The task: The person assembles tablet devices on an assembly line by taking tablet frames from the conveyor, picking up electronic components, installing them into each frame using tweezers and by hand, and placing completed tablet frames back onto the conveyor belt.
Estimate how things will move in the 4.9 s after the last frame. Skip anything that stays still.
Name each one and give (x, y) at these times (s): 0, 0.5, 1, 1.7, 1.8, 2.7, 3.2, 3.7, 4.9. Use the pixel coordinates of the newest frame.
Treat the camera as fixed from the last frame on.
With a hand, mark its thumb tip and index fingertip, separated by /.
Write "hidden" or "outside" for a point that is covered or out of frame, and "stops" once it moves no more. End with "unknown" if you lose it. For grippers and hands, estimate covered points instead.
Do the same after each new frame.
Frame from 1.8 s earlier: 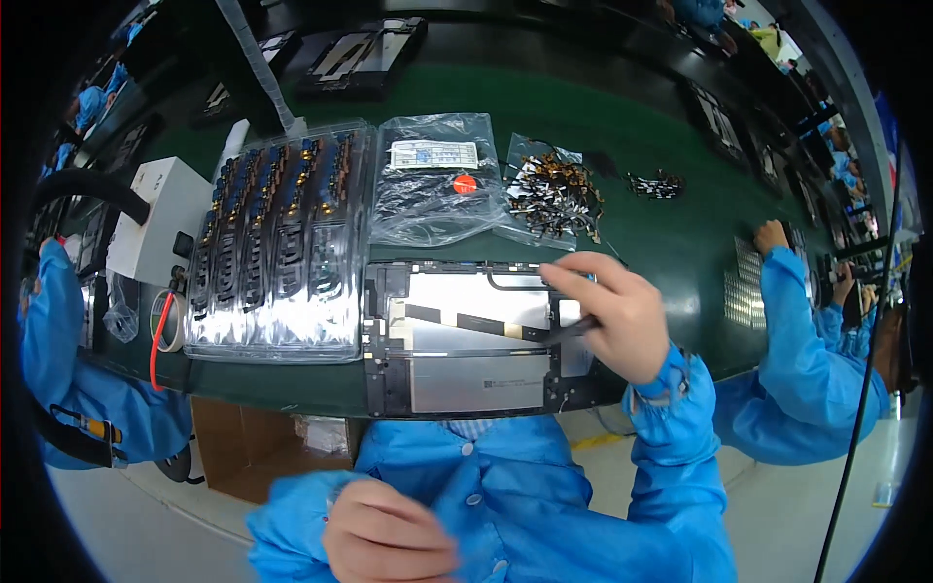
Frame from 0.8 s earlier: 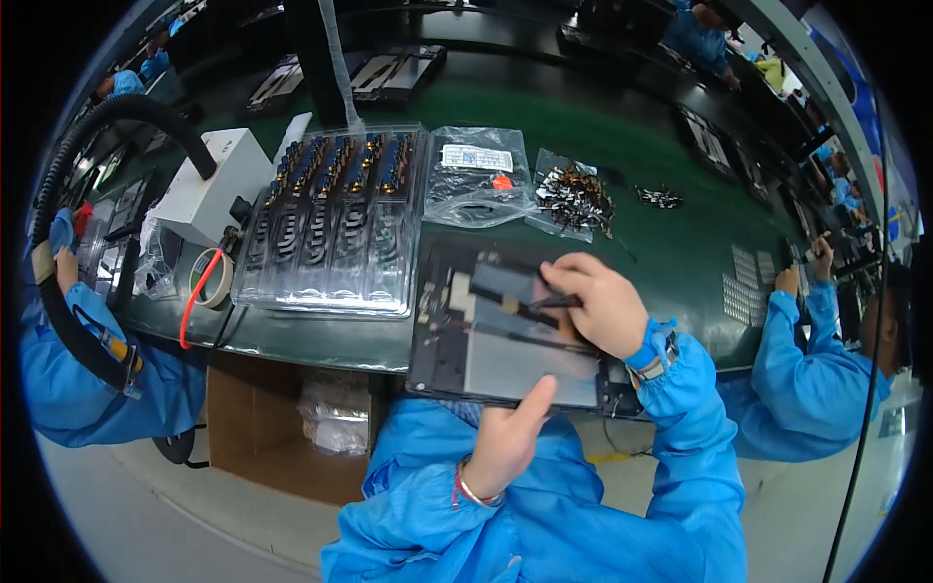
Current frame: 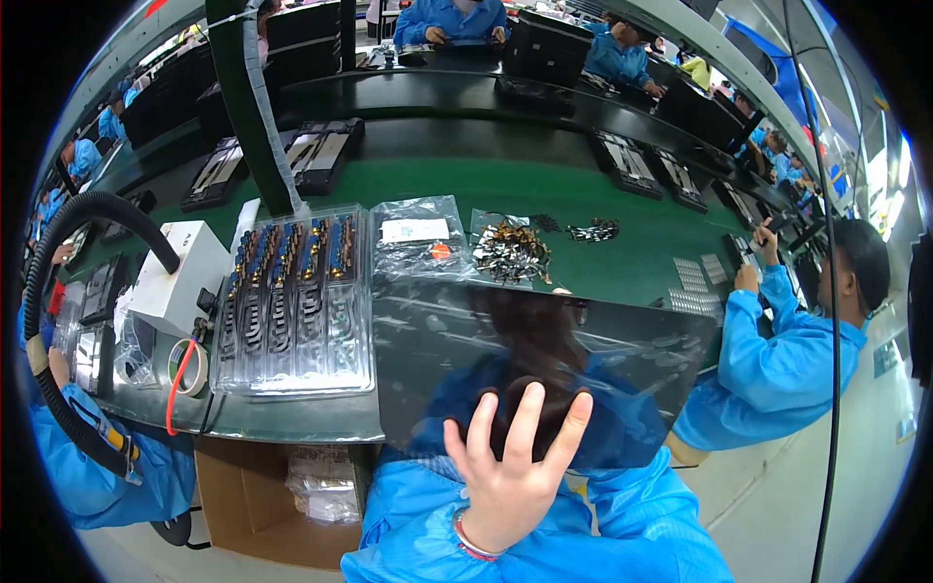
black tablet frame with silver panels: (539, 372) (474, 368) (470, 372) (491, 144) (487, 139) (331, 159) stops
black tablet frame with silver panels: (321, 153) (321, 153) (321, 153) (321, 153) (321, 153) (321, 153) (280, 121) (164, 80) (478, 376)
black tweezers: (497, 349) (492, 345) (527, 347) hidden hidden hidden hidden hidden (593, 364)
left hand: (552, 436)/(585, 401) (497, 407)/(502, 391) (403, 450)/(390, 421) (449, 468)/(436, 410) (413, 470)/(401, 421) (226, 205)/(230, 203) (240, 158)/(225, 159) (208, 133)/(175, 130) (426, 458)/(439, 433)
right hand: (613, 293)/(620, 240) (514, 345)/(487, 308) (540, 347)/(520, 305) (561, 165)/(557, 169) (540, 152)/(543, 157) (557, 329)/(539, 325) (541, 336)/(518, 329) (543, 406)/(520, 405) (568, 373)/(563, 359)

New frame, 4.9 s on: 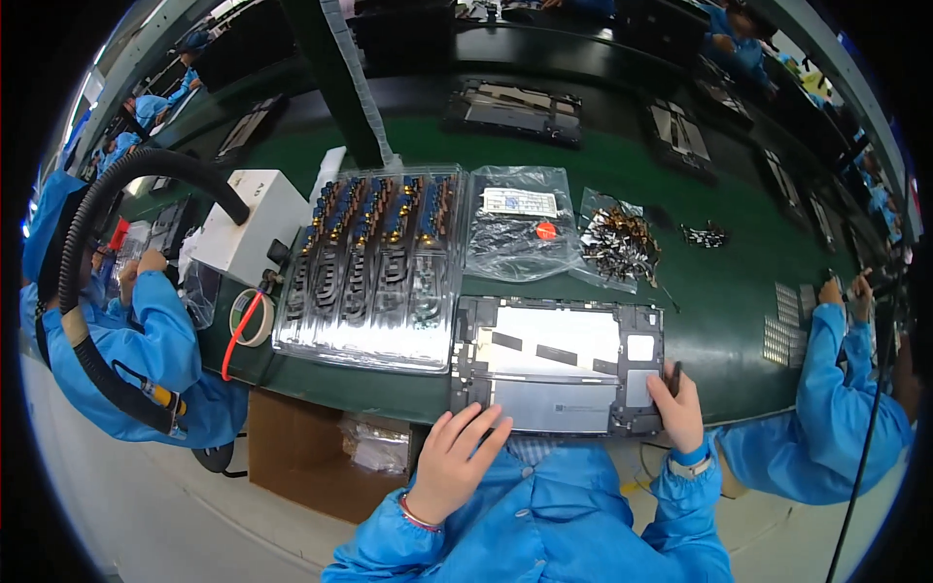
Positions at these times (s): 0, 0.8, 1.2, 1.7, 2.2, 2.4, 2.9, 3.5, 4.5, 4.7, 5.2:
black tweezers: (675, 379) (582, 260) (578, 267) (404, 345) (258, 410) (239, 408) (244, 417) (637, 463) (615, 307) stops
left hand: (487, 446)/(506, 424) (541, 308)/(526, 279) (541, 313)/(525, 280) (524, 383)/(527, 328) (226, 408)/(235, 380) (209, 422)/(213, 396) (213, 439)/(212, 408) (435, 396)/(455, 376) (546, 331)/(559, 303) (546, 329)/(550, 296) (545, 329)/(549, 298)
right hand: (648, 383)/(647, 365) (553, 268)/(547, 251) (554, 273)/(548, 255) (689, 399)/(693, 392) (248, 419)/(242, 413) (219, 417)/(217, 413) (223, 425)/(219, 420) (575, 470)/(572, 449) (587, 313)/(584, 301) stops

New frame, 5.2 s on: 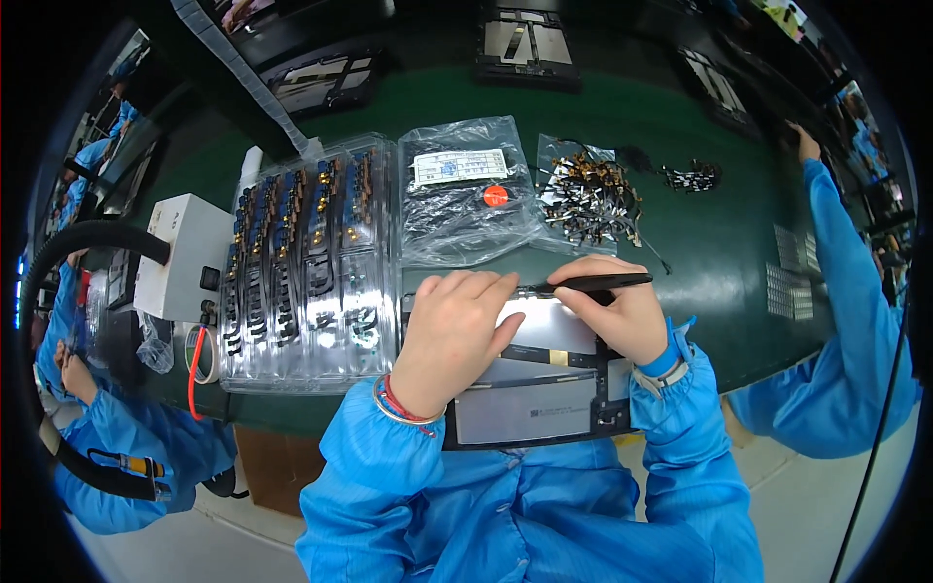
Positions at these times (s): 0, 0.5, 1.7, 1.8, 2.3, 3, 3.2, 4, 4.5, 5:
black tweezers: (590, 283) (600, 279) (576, 448) (556, 440) (548, 468) (518, 494) (511, 486) (534, 460) (555, 468) (546, 489)
thin black flex cable: hidden hidden (377, 388) (497, 474) (508, 425) (449, 459) (444, 464) hidden hidden hidden
left hand: (512, 316)/(512, 278) (463, 373)/(458, 324) (357, 442)/(352, 438) (475, 514)/(485, 517) (488, 463)/(491, 454) (279, 463)/(274, 464) (282, 477)/(276, 473) (454, 489)/(447, 472) (467, 477)/(456, 472) (356, 395)/(350, 390)
right hand: (562, 294)/(556, 277) (562, 291)/(555, 275) (534, 471)/(505, 467) (504, 461)/(478, 447) (505, 457)/(501, 441) (477, 481)/(460, 470) (467, 480)/(453, 470) (484, 464)/(477, 451) (496, 456)/(493, 449) (492, 471)/(488, 467)

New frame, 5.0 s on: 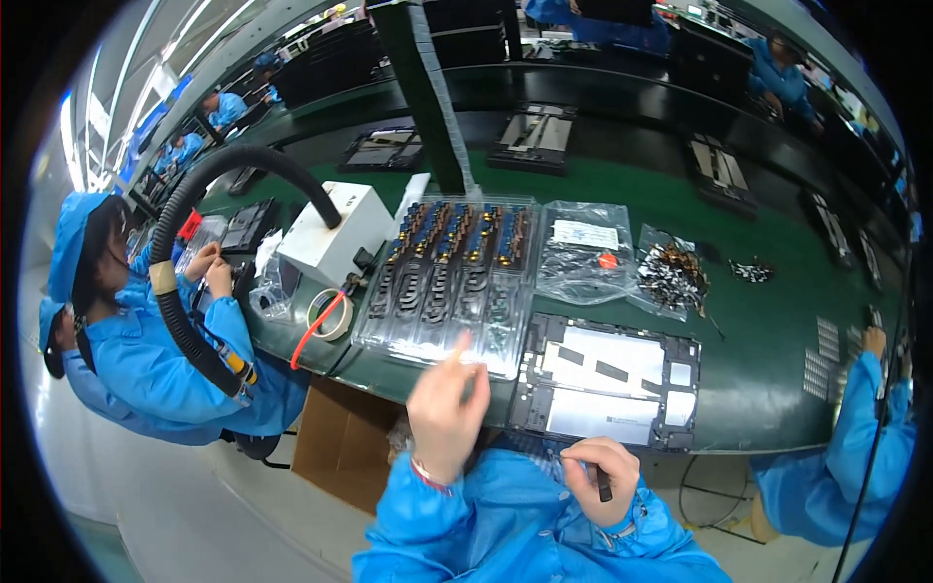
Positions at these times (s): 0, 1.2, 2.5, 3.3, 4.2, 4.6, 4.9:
black tablet frame with silver panels: (606, 380) (606, 380) (606, 380) (606, 380) (606, 380) (595, 398) (599, 411)
black tweezers: (602, 482) (624, 365) (699, 335) (700, 352) (672, 341) (648, 368) (631, 386)
thin black flex cable: hidden (616, 333) (644, 350) (642, 349) (641, 348) hidden hidden
left hand: (477, 371)/(477, 364) (606, 356)/(616, 284) (599, 356)/(625, 306) (595, 368)/(620, 326) (626, 427)/(634, 377) (569, 463)/(594, 456) (584, 455)/(599, 444)
right hand: (561, 462)/(562, 452) (628, 345)/(628, 337) (690, 334)/(691, 323) (686, 352)/(690, 340) (672, 345)/(661, 316) (639, 368)/(624, 338) (642, 382)/(624, 349)

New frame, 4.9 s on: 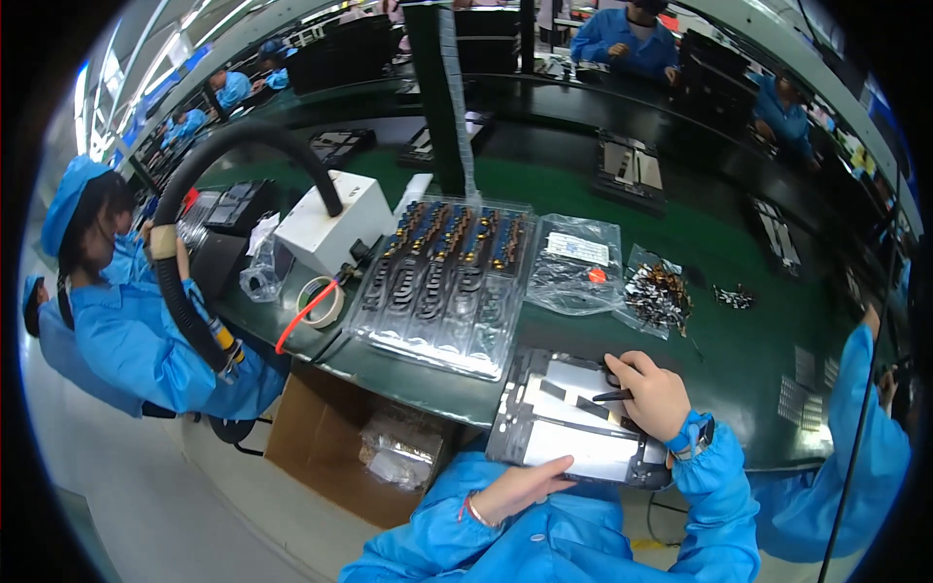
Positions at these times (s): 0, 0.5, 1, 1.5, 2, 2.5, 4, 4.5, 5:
black tablet frame with silver panels: (580, 417) (619, 411) (649, 411) (601, 395) (581, 411) (617, 410) (624, 184) stops
black tablet frame with silver panels: (442, 138) (442, 138) (442, 138) (442, 138) (442, 138) (442, 138) (359, 86) (515, 394) (606, 411)
black tweezers: (612, 395) (624, 389) (638, 381) (653, 373) (612, 410) hidden hidden (698, 415) (697, 424)
left hand: (563, 458)/(577, 450) (633, 495)/(637, 454) (646, 471)/(700, 452) (585, 441)/(591, 418) (504, 448)/(486, 395) (519, 458)/(503, 401) (380, 107)/(349, 97) (443, 499)/(406, 435) (555, 466)/(532, 387)
right hand: (623, 392)/(609, 360) (683, 383)/(673, 347) (752, 438)/(768, 396) (663, 375)/(647, 340) (638, 404)/(636, 368) (693, 471)/(689, 465) (687, 427)/(674, 423) (681, 421)/(678, 383) (681, 425)/(689, 408)

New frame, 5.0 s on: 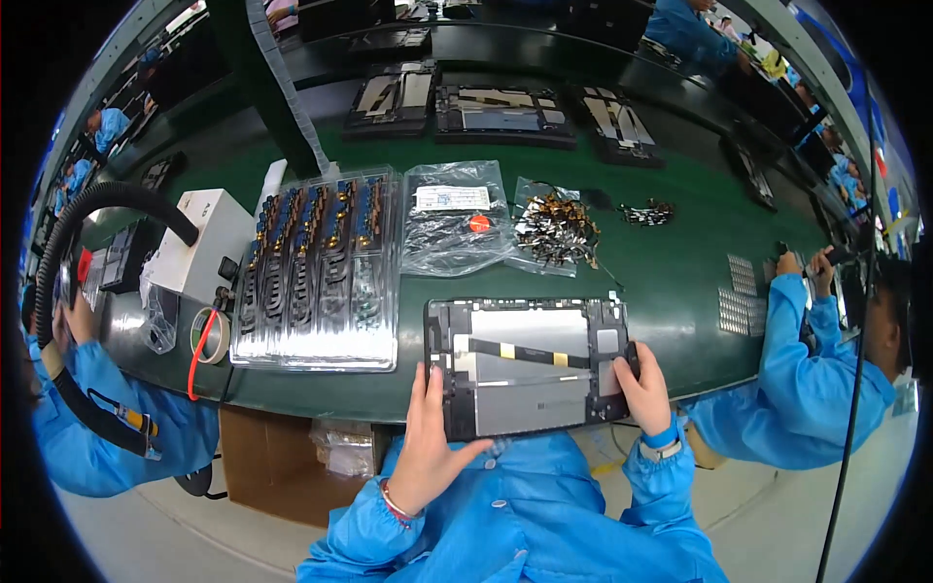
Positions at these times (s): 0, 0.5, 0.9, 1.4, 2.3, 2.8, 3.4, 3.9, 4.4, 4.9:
black tablet frame with silver panels: (528, 366) (499, 357) stops
black tweezers: (633, 360) (549, 267) (494, 252) (493, 252) (504, 258) (563, 313) (583, 462) (527, 475) (427, 496) (324, 425)
left hand: (484, 442)/(432, 369) (487, 322)/(464, 293) (476, 305)/(454, 280) (475, 308)/(456, 279) (470, 305)/(455, 275) (482, 356)/(487, 334) (476, 445)/(484, 422) (423, 482)/(432, 462) (336, 514)/(346, 490) (239, 468)/(269, 459)
right hand: (615, 364)/(620, 344) (517, 273)/(509, 276) (474, 262)/(466, 244) (470, 260)/(464, 243) (479, 268)/(471, 251) (526, 333)/(515, 315) (532, 476)/(529, 451) (483, 502)/(469, 472) (395, 519)/(370, 493) (327, 415)/(300, 424)

